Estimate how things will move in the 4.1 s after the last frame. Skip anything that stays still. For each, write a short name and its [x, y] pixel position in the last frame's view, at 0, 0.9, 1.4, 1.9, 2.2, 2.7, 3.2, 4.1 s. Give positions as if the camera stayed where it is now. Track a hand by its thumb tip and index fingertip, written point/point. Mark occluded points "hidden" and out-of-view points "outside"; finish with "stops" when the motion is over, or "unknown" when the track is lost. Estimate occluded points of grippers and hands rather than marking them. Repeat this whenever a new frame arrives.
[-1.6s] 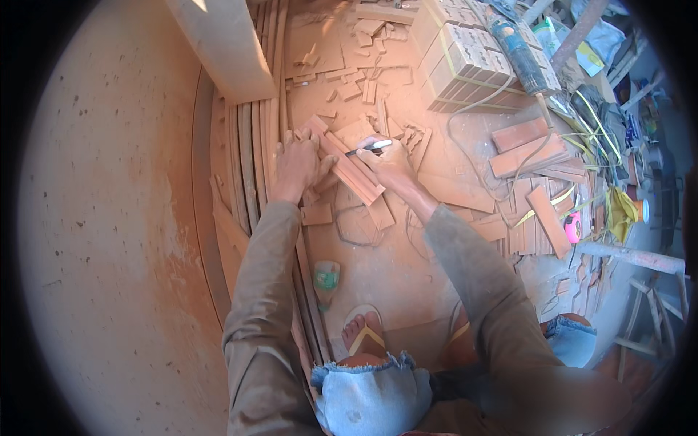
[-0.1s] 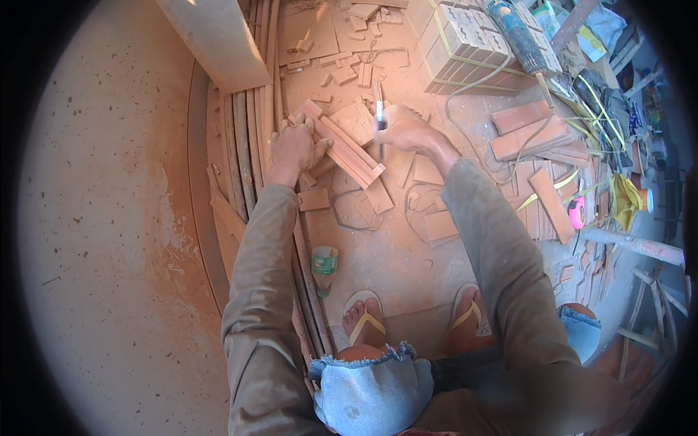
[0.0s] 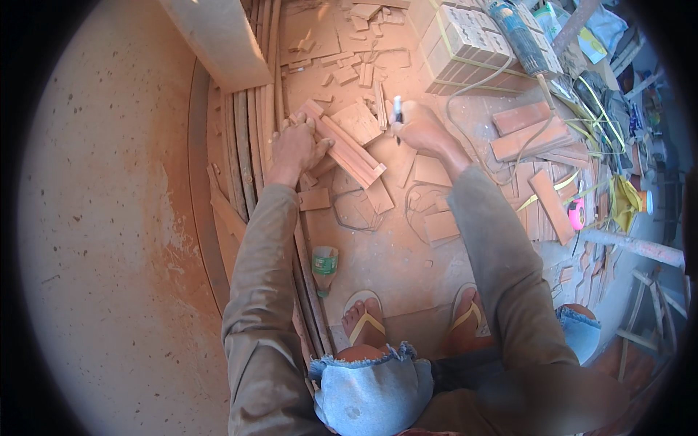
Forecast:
black and white marker pen: [398, 118] [378, 199] [513, 206] [532, 217] [518, 213] [482, 200] [483, 228] [475, 215]
narrow notched terracotta tile: [347, 155] [333, 179] [457, 191] [495, 199] [490, 199] [497, 201] stops
left hand: [328, 143]/[309, 123] [308, 154]/[279, 138] [376, 209]/[369, 189] [383, 243]/[385, 231] [409, 253]/[410, 242] [429, 265]/[429, 256] [431, 257]/[430, 247] [406, 243]/[410, 239]
right hand: [396, 122]/[398, 122] [370, 217]/[387, 193] [505, 224]/[513, 192] [527, 228]/[537, 211] [516, 221]/[520, 209] [485, 213]/[484, 205] [483, 234]/[480, 229] [466, 221]/[463, 214]

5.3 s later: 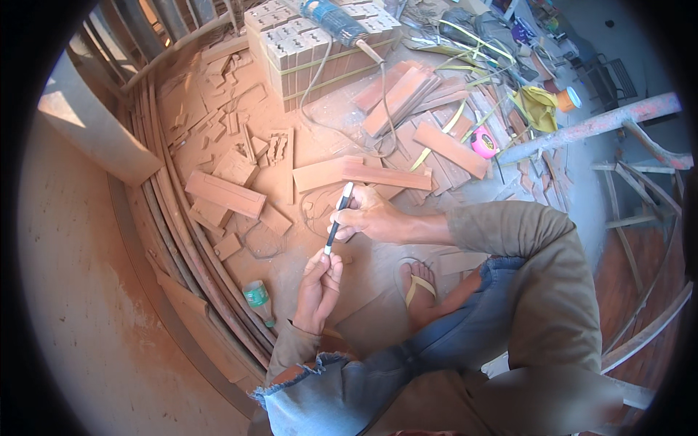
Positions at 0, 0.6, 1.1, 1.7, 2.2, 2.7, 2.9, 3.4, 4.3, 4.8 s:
black and white marker pen: [338, 217] [426, 123] [418, 123] [408, 123] [408, 123] [408, 123] [408, 123] [408, 123] [447, 115] [469, 129]
wide terracotta tile: [226, 194] [226, 194] [226, 194] [233, 184] [250, 184] [349, 195] [347, 195] [270, 235] [258, 251] [254, 251]
left hand: [321, 256]/[326, 249] [315, 249]/[314, 238] [309, 259]/[314, 251] [294, 279]/[301, 272] [232, 228]/[241, 220] [274, 193]/[292, 183] [276, 212]/[291, 200] [244, 283]/[253, 274] [244, 304]/[250, 297] [239, 303]/[246, 301]
right hand: [333, 217]/[337, 212] [418, 125]/[419, 125] [351, 170]/[353, 150] [266, 202]/[270, 203] [301, 207]/[302, 200] [383, 218]/[395, 214] [394, 207]/[401, 204] [408, 142]/[410, 137] [472, 126]/[474, 124] [473, 147]/[480, 147]

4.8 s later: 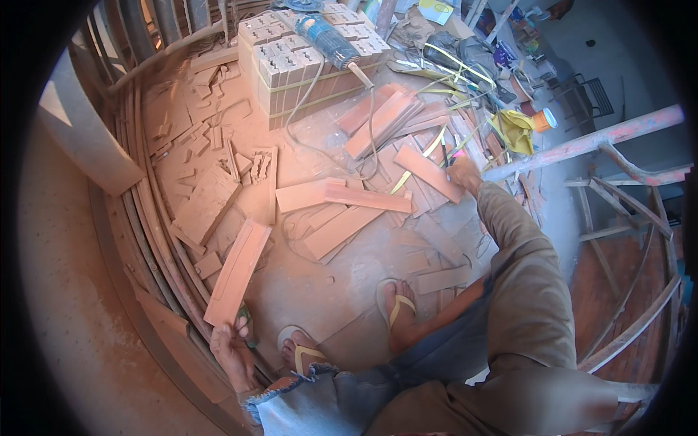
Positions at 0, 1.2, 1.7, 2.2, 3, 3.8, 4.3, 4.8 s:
wide terracotta tile: [238, 274] [196, 218] stops
blue angle grinder: [326, 39] [321, 34] [330, 37] [256, 182] [251, 220] [248, 223] [250, 220] [249, 216]
left hand: [221, 325]/[228, 323] [206, 255]/[212, 250] [241, 273]/[239, 267] [295, 241]/[275, 218] [305, 278]/[287, 251] [289, 275]/[284, 262] stops
right hand: [448, 170]/[455, 169] [314, 49]/[345, 34] [327, 65]/[339, 65] [262, 233]/[267, 212] [254, 247]/[261, 226] [262, 202]/[240, 224] [265, 196]/[242, 223] [266, 190]/[243, 216]

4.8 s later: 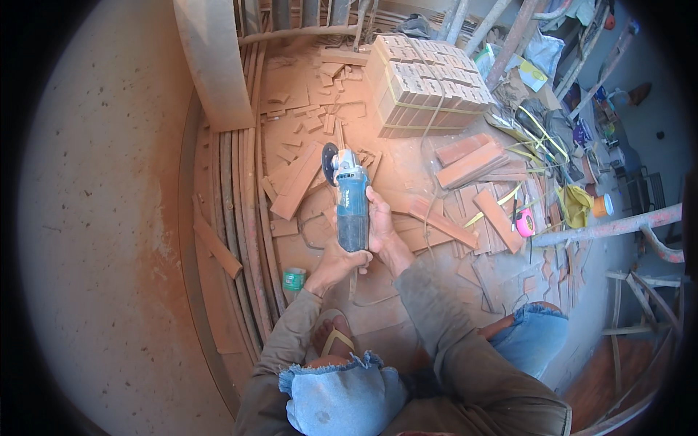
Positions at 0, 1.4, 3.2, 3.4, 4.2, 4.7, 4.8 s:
blue angle grinder: [351, 196] [355, 200] [392, 164] [390, 158] [368, 151] stops
left hand: [370, 255]/[367, 248] [372, 260]/[369, 254] [294, 205]/[286, 211] [290, 204]/[291, 209] [288, 210]/[291, 206] stops
right hand: [374, 181]/[343, 195] [375, 185]/[345, 199] [385, 181]/[388, 171] [388, 175]/[391, 164] [366, 167]/[368, 153] stops

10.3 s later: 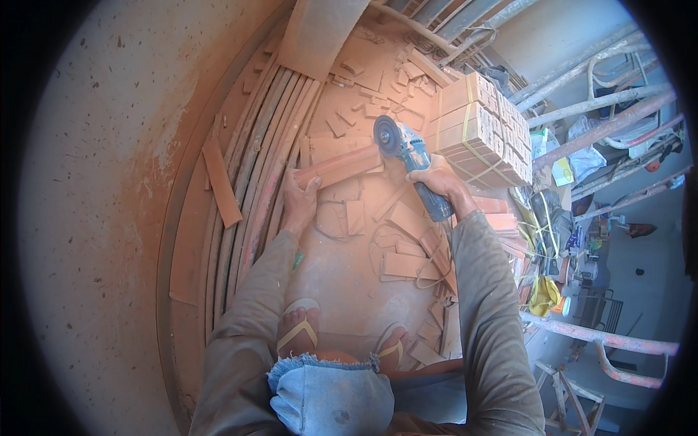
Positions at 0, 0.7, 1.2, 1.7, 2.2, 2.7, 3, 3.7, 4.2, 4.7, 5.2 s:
wide terracotta tile: [338, 168] [338, 168] [338, 168] [339, 168] [339, 168] [339, 168] [339, 168] [338, 167] [350, 155] [350, 150] [343, 150]
blue angle grinder: [416, 162] [415, 162] [415, 162] [418, 165] [417, 164] [417, 164] [416, 163] [420, 162] [428, 168] [414, 169] [394, 168]
left hand: [318, 179]/[306, 174] [318, 180]/[306, 175] [319, 180]/[306, 174] [318, 180]/[306, 174] [318, 179]/[305, 174] [319, 180]/[306, 175] [318, 180]/[305, 175] [313, 181]/[302, 170] [324, 169]/[317, 160] [332, 159]/[324, 156] [332, 158]/[323, 156]
right hand: [410, 177]/[419, 171] [410, 176]/[420, 172] [410, 176]/[420, 170] [411, 178]/[420, 173] [410, 179]/[420, 173] [411, 178]/[421, 172] [410, 178]/[419, 172] [414, 176]/[420, 167] [420, 182]/[424, 172] [405, 183]/[410, 174] [386, 183]/[395, 175]

